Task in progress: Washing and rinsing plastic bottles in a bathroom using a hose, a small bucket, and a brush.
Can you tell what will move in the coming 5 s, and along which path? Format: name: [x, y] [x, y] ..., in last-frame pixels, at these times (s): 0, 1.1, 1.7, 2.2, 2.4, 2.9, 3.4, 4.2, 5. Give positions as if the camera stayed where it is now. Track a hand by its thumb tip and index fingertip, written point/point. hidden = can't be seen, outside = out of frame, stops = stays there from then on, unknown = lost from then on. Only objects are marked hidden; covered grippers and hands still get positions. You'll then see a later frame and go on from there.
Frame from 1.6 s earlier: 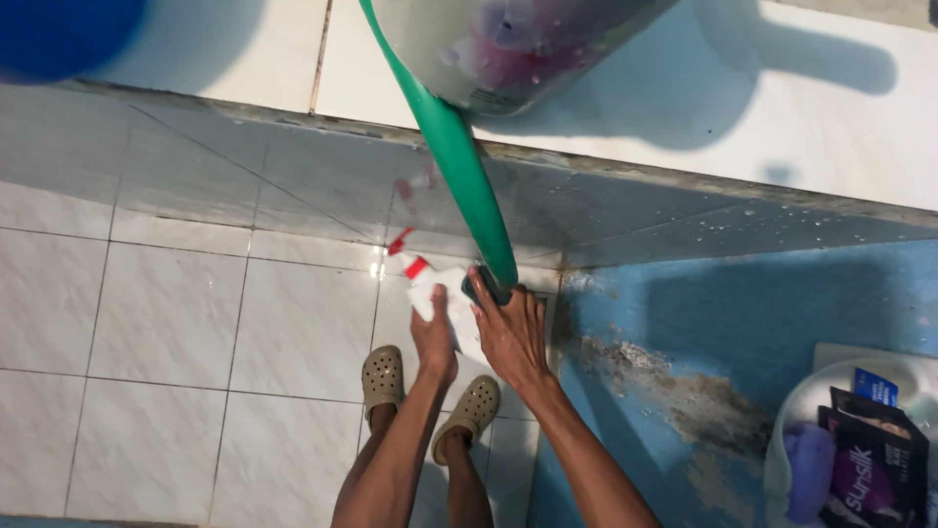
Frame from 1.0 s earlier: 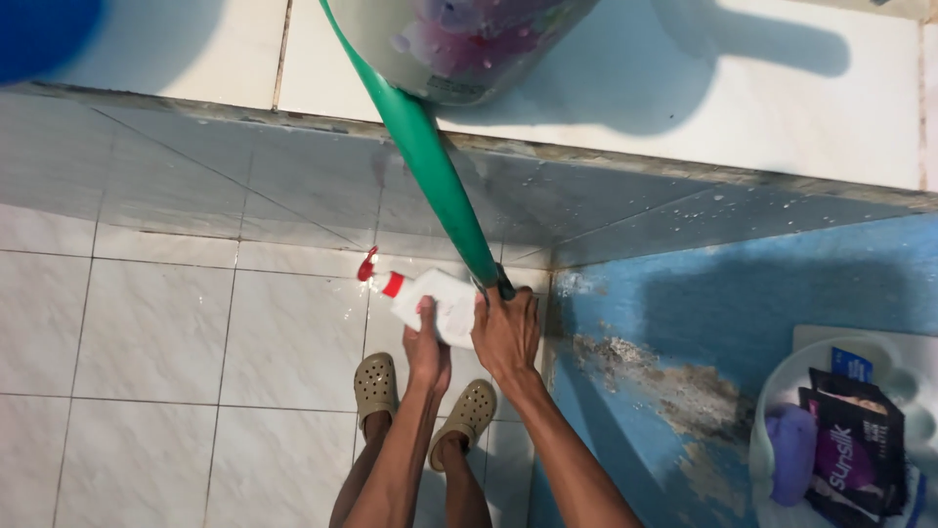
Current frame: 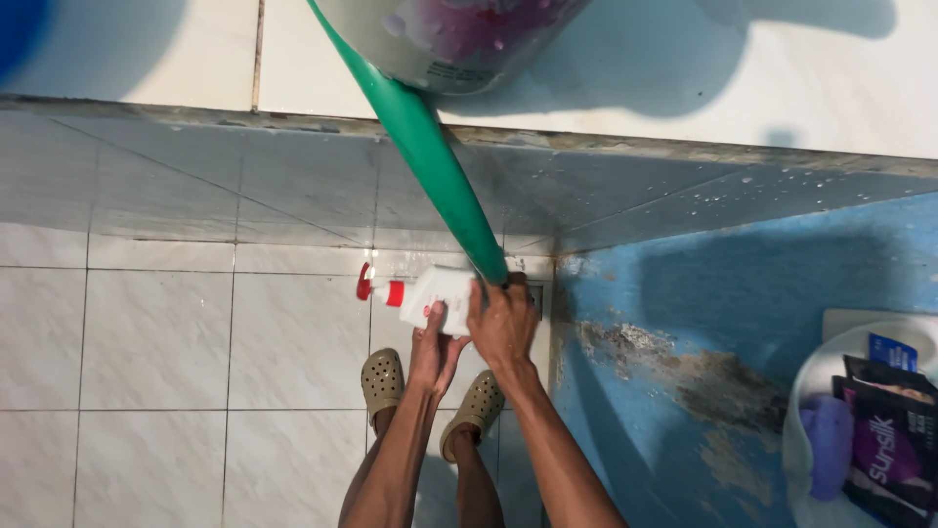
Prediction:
white pump bottle with red top: [444, 299] [429, 294] [452, 298] [457, 335] [470, 351] [460, 361] [449, 348] [446, 354] [450, 344]
scrub brush with white bristles: [513, 282] [447, 272] [504, 266] [483, 300] [466, 285] [459, 274] [486, 281] [510, 286] [521, 286]
left hand: [441, 299]/[448, 290] [439, 292]/[449, 283] [443, 296]/[450, 286] [450, 303]/[450, 295] [470, 319]/[464, 306] [475, 317]/[466, 286] [465, 326]/[453, 294] [457, 324]/[456, 298] [463, 321]/[459, 290]
right hand: [474, 288]/[480, 274] [448, 287]/[448, 260] [487, 285]/[488, 253] [472, 312]/[460, 281] [464, 304]/[450, 275] [464, 303]/[444, 274] [480, 301]/[463, 272] [493, 301]/[488, 280] [508, 300]/[505, 281]

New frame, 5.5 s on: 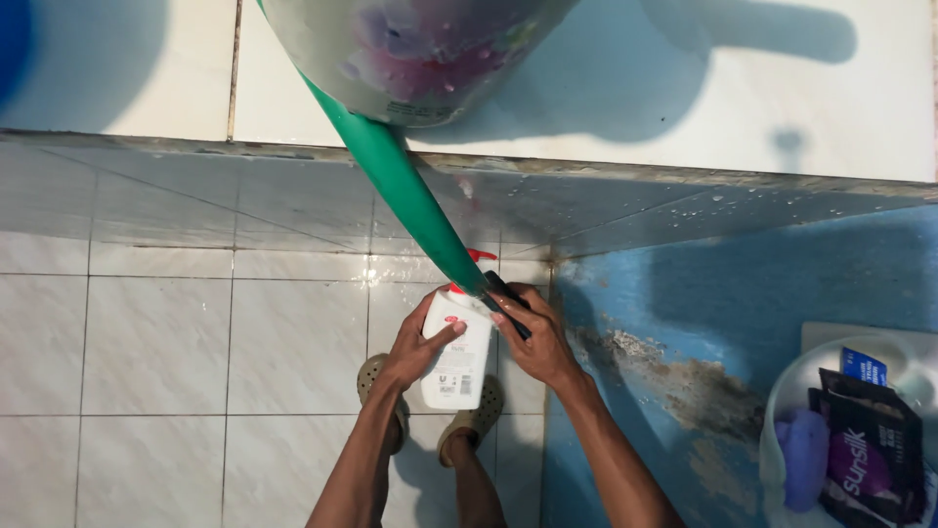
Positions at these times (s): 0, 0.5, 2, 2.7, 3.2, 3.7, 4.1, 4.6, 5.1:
white pump bottle with red top: [457, 348] [461, 343] [463, 365] [438, 342] [452, 351] [446, 378] [448, 385] [447, 381] [456, 356]
scrub brush with white bristles: [506, 301] [493, 298] [469, 297] [468, 291] [488, 301] [465, 292] [462, 303] [469, 288] [511, 338]
left hand: [469, 324]/[454, 285] [479, 315]/[464, 271] [476, 320]/[463, 281] [456, 318]/[443, 282] [471, 322]/[458, 280] [467, 356]/[452, 312] [468, 359]/[454, 315] [468, 358]/[455, 313] [455, 340]/[443, 307]
right hand: [494, 313]/[487, 291] [480, 319]/[465, 296] [472, 315]/[448, 291] [461, 315]/[440, 288] [475, 315]/[462, 290] [464, 314]/[450, 292] [462, 322]/[446, 300] [468, 311]/[452, 287] [510, 329]/[511, 309]

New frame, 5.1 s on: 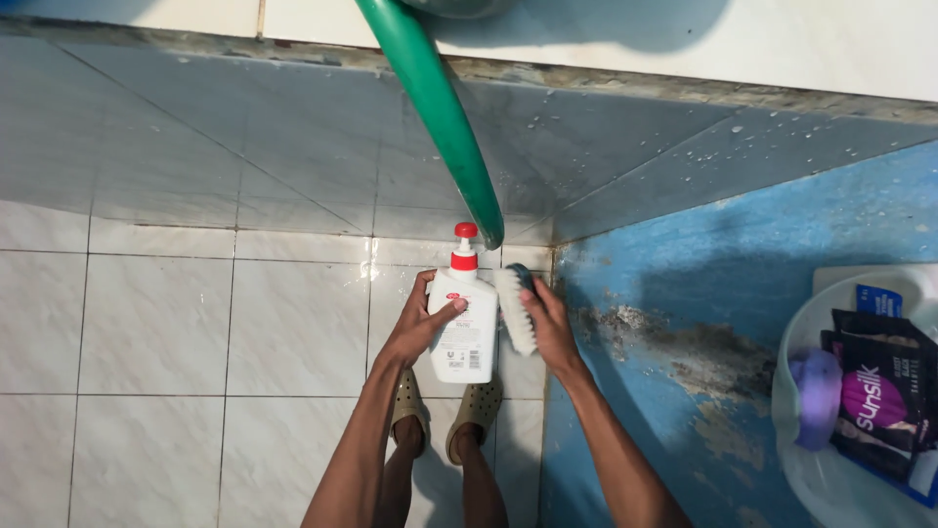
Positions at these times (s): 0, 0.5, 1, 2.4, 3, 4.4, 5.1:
white pump bottle with red top: [463, 323] [473, 305] [476, 276] [492, 319] [490, 315] [465, 327] [462, 326]
scrub brush with white bristles: [517, 308] [520, 334] [540, 294] [481, 253] [535, 302] [490, 256] [474, 256]
left hand: [462, 305]/[450, 275] [462, 295]/[466, 274] [477, 283]/[458, 254] [462, 261]/[473, 269] [506, 273]/[498, 271] [490, 291]/[474, 262] [484, 288]/[471, 269]
right hand: [517, 298]/[517, 281] [512, 308]/[493, 315] [521, 272]/[535, 284] [481, 268]/[474, 255] [504, 325]/[513, 291] [476, 276]/[474, 258] [472, 277]/[463, 258]

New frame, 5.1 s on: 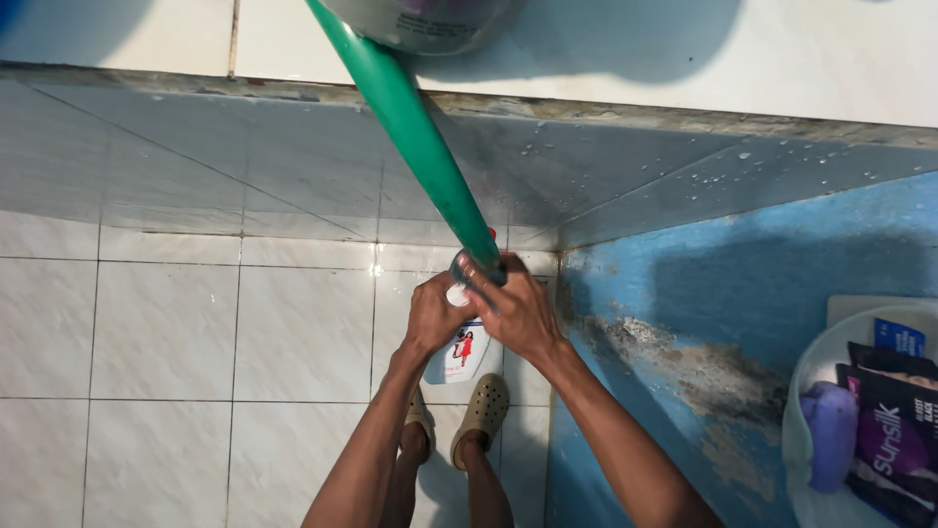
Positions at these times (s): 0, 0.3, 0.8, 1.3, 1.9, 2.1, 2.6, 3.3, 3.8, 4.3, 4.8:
white pump bottle with red top: [463, 340] [467, 336] [470, 303] [453, 279] [437, 283] [447, 286] [477, 288] [479, 277] [487, 288] [493, 269] [475, 292]
scrub brush with white bristles: [475, 270] [469, 279] [507, 270] [494, 253] [452, 280] [501, 274] [552, 281] [546, 275] [531, 312] [531, 322] [713, 317]
left hand: [485, 301]/[472, 281] [472, 294]/[465, 278] [470, 282]/[456, 264] [454, 277]/[438, 255] [441, 283]/[436, 277] [426, 275]/[422, 269] [447, 265]/[449, 261] [437, 248]/[431, 239] [493, 278]/[478, 260] [501, 266]/[484, 251] [489, 291]/[478, 281]
right hand: [473, 291]/[464, 272] [467, 301]/[459, 273] [490, 279]/[500, 248] [475, 266]/[487, 234] [450, 293]/[452, 262] [485, 287]/[493, 263] [532, 282]/[541, 265] [536, 273]/[530, 273] [524, 292]/[518, 301] [519, 313]/[515, 317] [745, 325]/[785, 270]

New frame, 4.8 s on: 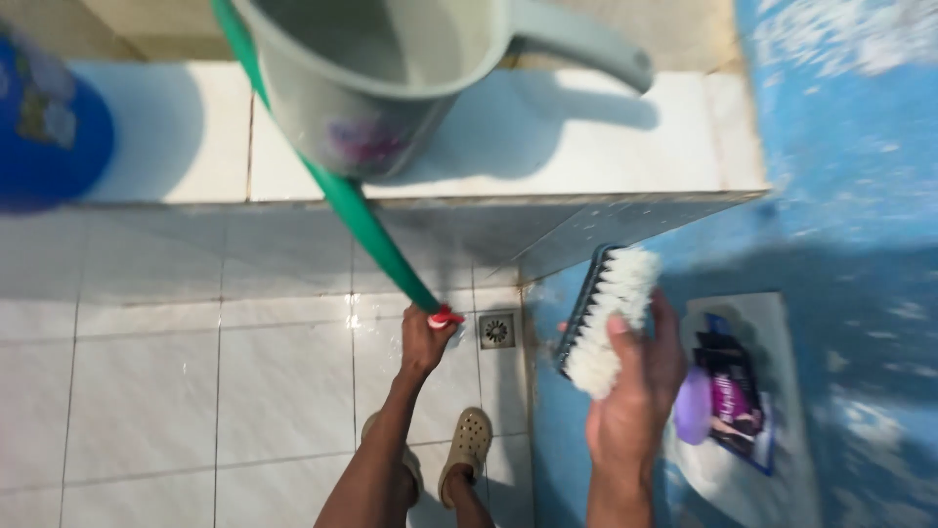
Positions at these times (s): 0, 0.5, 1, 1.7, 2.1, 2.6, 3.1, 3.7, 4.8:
white pump bottle with red top: [446, 324] [426, 340] [441, 331] [466, 315] [486, 312] [481, 317] [492, 349] [379, 434] outside
scrub brush with white bristles: [608, 318] [667, 138] [657, 139] [681, 144] [681, 144] [681, 144] [681, 144] [681, 144] hidden
left hand: [457, 323]/[447, 314] [437, 337]/[422, 321] [455, 323]/[436, 310] [483, 324]/[470, 301] [446, 292]/[447, 293] [422, 289]/[428, 300] [442, 320]/[445, 323] [322, 495]/[294, 454] outside
right hand: [609, 318]/[638, 280] [648, 149]/[713, 120] [635, 151]/[725, 124] [469, 327]/[465, 307] [468, 323]/[489, 309] [472, 320]/[492, 310] [493, 366]/[508, 345] [369, 471]/[404, 422] unknown

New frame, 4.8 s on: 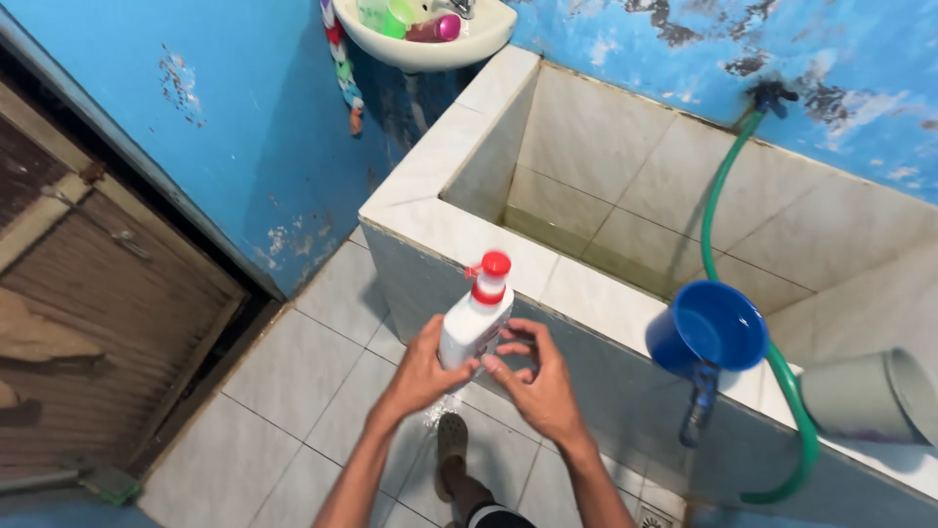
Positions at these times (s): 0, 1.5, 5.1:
white pump bottle with red top: [475, 323] [432, 42] [442, 12]
left hand: [478, 364]/[472, 332] [434, 87]/[440, 74] unknown
right hand: [485, 359]/[506, 326] [442, 88]/[455, 76] outside

